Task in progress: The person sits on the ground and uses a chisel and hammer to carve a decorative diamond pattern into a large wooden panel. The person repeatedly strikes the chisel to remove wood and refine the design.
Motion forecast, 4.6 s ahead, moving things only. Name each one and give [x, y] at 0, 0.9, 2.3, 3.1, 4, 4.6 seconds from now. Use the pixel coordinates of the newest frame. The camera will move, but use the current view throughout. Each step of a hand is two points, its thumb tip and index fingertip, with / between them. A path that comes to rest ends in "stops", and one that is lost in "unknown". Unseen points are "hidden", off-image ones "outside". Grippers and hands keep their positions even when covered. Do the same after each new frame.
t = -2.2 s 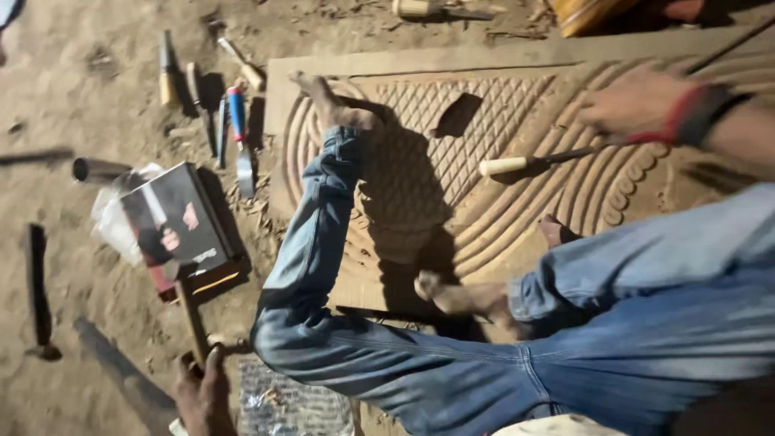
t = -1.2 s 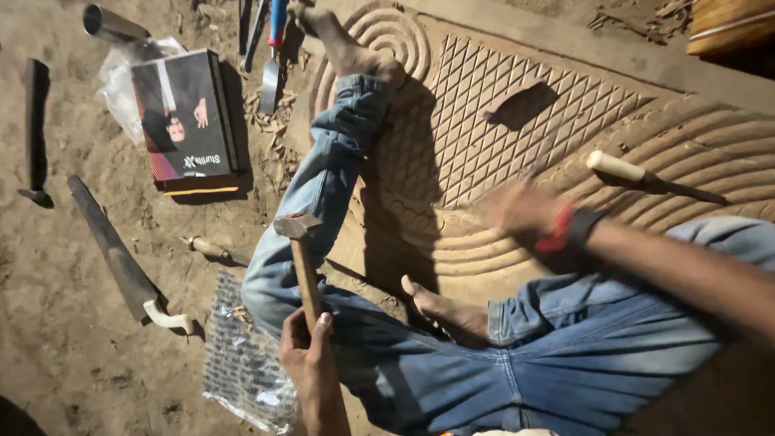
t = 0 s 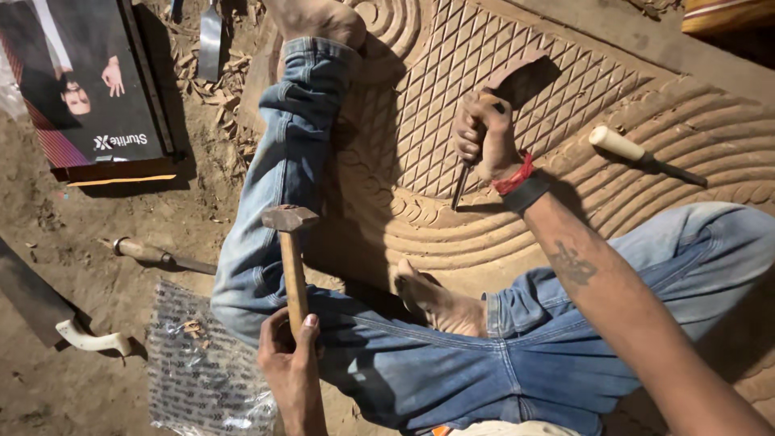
hammer with long wooden handle: [294, 285] [343, 200] [364, 128] [375, 186] [433, 179] [445, 194]
narrow chisel with brown wooden handle: [470, 157] [455, 168] [467, 174] [484, 180] [486, 198] [483, 194]
left hand: [310, 318]/[298, 310] [368, 192]/[357, 162] [382, 143]/[376, 122] [406, 166]/[414, 114] [432, 189]/[438, 158] [443, 208]/[448, 178]
right hand: [467, 96]/[476, 123] [428, 148]/[436, 152] [446, 145]/[459, 157] [476, 141]/[477, 158] [489, 164]/[491, 174] [494, 166]/[487, 171]

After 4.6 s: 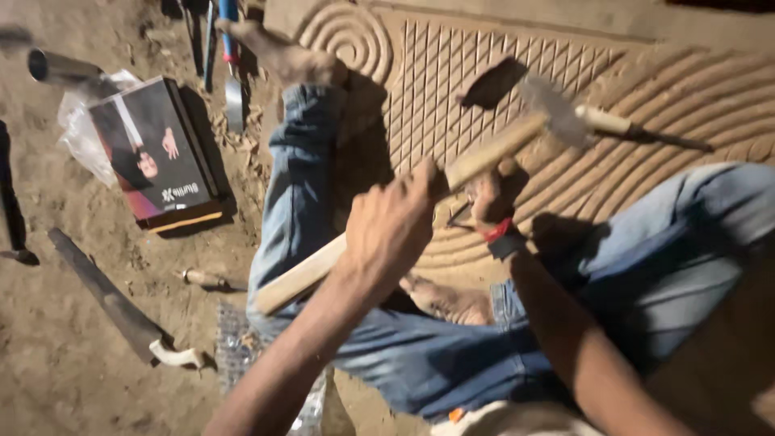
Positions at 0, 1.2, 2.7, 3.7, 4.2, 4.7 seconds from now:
hammer with long wooden handle: [418, 197] [380, 269] [361, 189] [419, 170] [372, 239] [371, 248]
narrow chisel with brown wooden handle: [482, 194] [470, 174] [468, 180] [481, 173] [478, 164] [461, 168]
left hand: [419, 210]/[418, 183] [389, 297]/[376, 297] [389, 165]/[392, 128] [419, 194]/[409, 175] [375, 274]/[364, 260] [377, 280]/[369, 268]
right hand: [487, 165]/[483, 172] [459, 128]/[468, 151] [457, 139]/[464, 156] [501, 131]/[508, 160] [456, 128]/[475, 147] [421, 140]/[440, 152]

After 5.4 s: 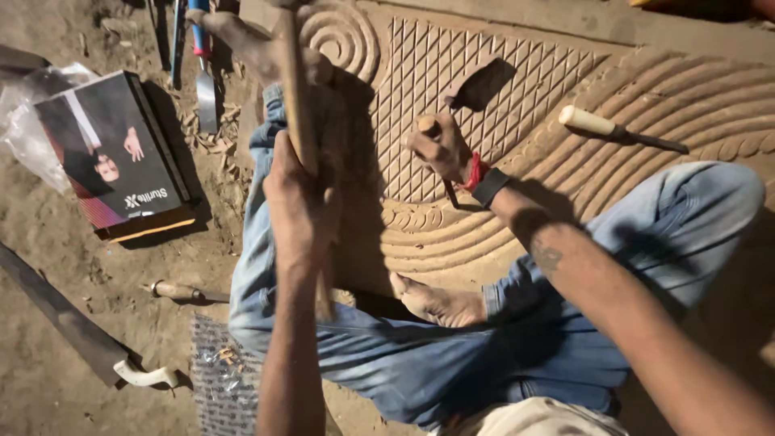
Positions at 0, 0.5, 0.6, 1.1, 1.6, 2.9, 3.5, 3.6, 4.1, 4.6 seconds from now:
hammer with long wooden handle: [303, 145] [344, 201] [338, 166] [361, 134] [372, 178] [397, 206] [391, 193] [382, 206] [371, 237] [335, 181]
narrow chisel with brown wooden handle: [441, 163] [449, 164] [453, 166] [458, 166] [470, 175] [485, 186] [480, 166] [476, 166] [459, 168] [444, 171]
left hand: [338, 175]/[319, 165] [364, 172]/[346, 161] [358, 158]/[342, 154] [379, 145]/[363, 122] [390, 163]/[393, 128] [425, 200]/[432, 157] [402, 215]/[389, 194] [389, 226]/[376, 209] [381, 263]/[365, 253] [364, 199]/[340, 198]
right hand: [410, 144]/[416, 145] [421, 133]/[429, 142] [424, 130]/[434, 139] [445, 130]/[446, 133] [455, 136]/[459, 136] [487, 150]/[479, 160] [497, 121]/[501, 146] [474, 122]/[483, 146] [439, 124]/[455, 143] [417, 138]/[433, 154]

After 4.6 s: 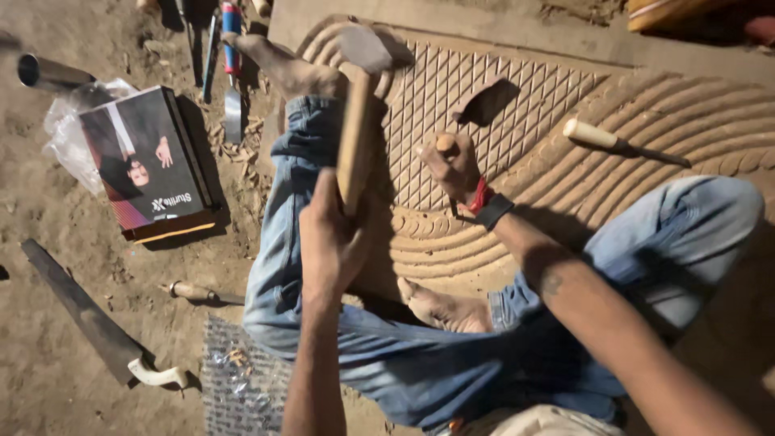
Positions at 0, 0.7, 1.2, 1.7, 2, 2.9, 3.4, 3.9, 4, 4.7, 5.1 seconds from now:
hammer with long wooden handle: [345, 182] [351, 133] [361, 190] [394, 175] [381, 239] [312, 249] [301, 181] [367, 213] [357, 181] [384, 197] [402, 159]
narrow chisel with brown wooden handle: [451, 178] [452, 172] [455, 178] [484, 180] [485, 156] [447, 174] [442, 175] [454, 176] [460, 175] [482, 183] [489, 176]
left hand: [372, 200]/[349, 199] [376, 148]/[357, 145] [386, 175]/[382, 152] [400, 190]/[389, 178] [391, 261]/[381, 257] [328, 269]/[320, 252] [337, 212]/[331, 194] [359, 192]/[353, 192] [359, 190]/[350, 185] [402, 182]/[393, 155] [413, 173]/[408, 156]
right hand: [425, 146]/[440, 161] [429, 139]/[437, 153] [446, 132]/[448, 142] [502, 127]/[503, 140] [472, 113]/[485, 135] [406, 163]/[419, 167] [406, 160]/[418, 166] [418, 152]/[431, 156] [428, 146]/[440, 155] [466, 144]/[471, 142] [477, 143]/[485, 155]

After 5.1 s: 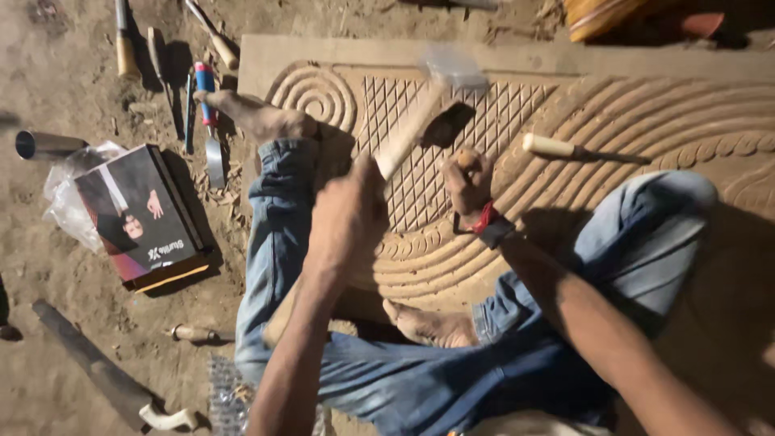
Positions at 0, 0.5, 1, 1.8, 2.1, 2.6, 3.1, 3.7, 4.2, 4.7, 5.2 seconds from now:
hammer with long wooden handle: [369, 188] [381, 206] [400, 199] [354, 275] [329, 249] [332, 164] [357, 227] [376, 248] [370, 272] [349, 185] [350, 188]
narrow chisel with brown wooden handle: [461, 194] [464, 196] [474, 195] [444, 187] [433, 191] [434, 186] [446, 192] [465, 184] [450, 190] [453, 194] [446, 192]
left hand: [381, 200]/[374, 185] [399, 194]/[398, 167] [407, 208]/[408, 187] [369, 301]/[360, 286] [341, 276]/[331, 262] [351, 195]/[338, 186] [376, 211]/[374, 195] [383, 268]/[372, 261] [385, 294]/[372, 287] [366, 202]/[345, 196] [371, 204]/[350, 196]
right hand: [446, 164]/[455, 174] [456, 157]/[462, 164] [468, 159]/[473, 173] [422, 149]/[443, 163] [401, 170]/[418, 180] [414, 167]/[413, 165] [434, 156]/[437, 159] [457, 140]/[468, 159] [428, 154]/[445, 170] [441, 154]/[458, 177] [427, 168]/[438, 182]

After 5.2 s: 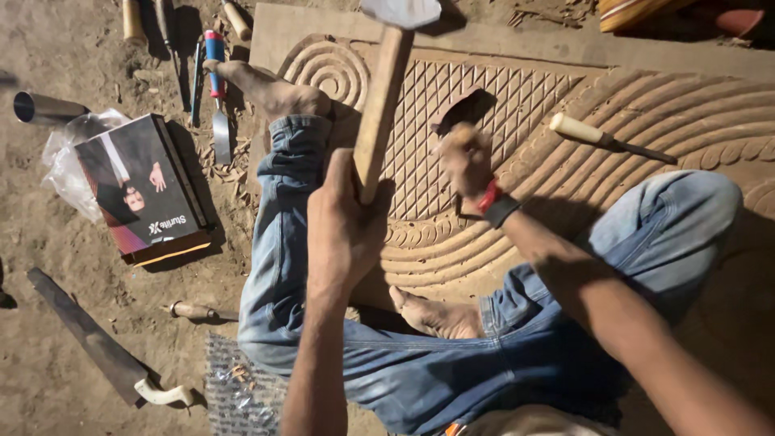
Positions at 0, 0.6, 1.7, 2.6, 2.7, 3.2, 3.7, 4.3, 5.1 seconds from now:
hammer with long wooden handle: [367, 163] [352, 219] [380, 209] [300, 240] [346, 228] [358, 208] [331, 162] [356, 149] [367, 125]
narrow chisel with brown wooden handle: [461, 174] [456, 179] [485, 140] [450, 177] [449, 175] [449, 174] [451, 159] [464, 160] [475, 161]
left hand: [389, 182]/[366, 172] [381, 193]/[372, 178] [388, 237]/[376, 222] [336, 273]/[323, 249] [362, 253]/[349, 234] [362, 212]/[352, 206] [354, 188]/[347, 174] [365, 167]/[360, 157] [378, 155]/[370, 138]
right hand: [443, 148]/[453, 163] [431, 156]/[441, 166] [472, 101]/[483, 124] [413, 171]/[423, 172] [417, 163]/[422, 158] [406, 147]/[425, 155] [421, 139]/[434, 148] [434, 131]/[441, 141] [455, 128]/[462, 140]

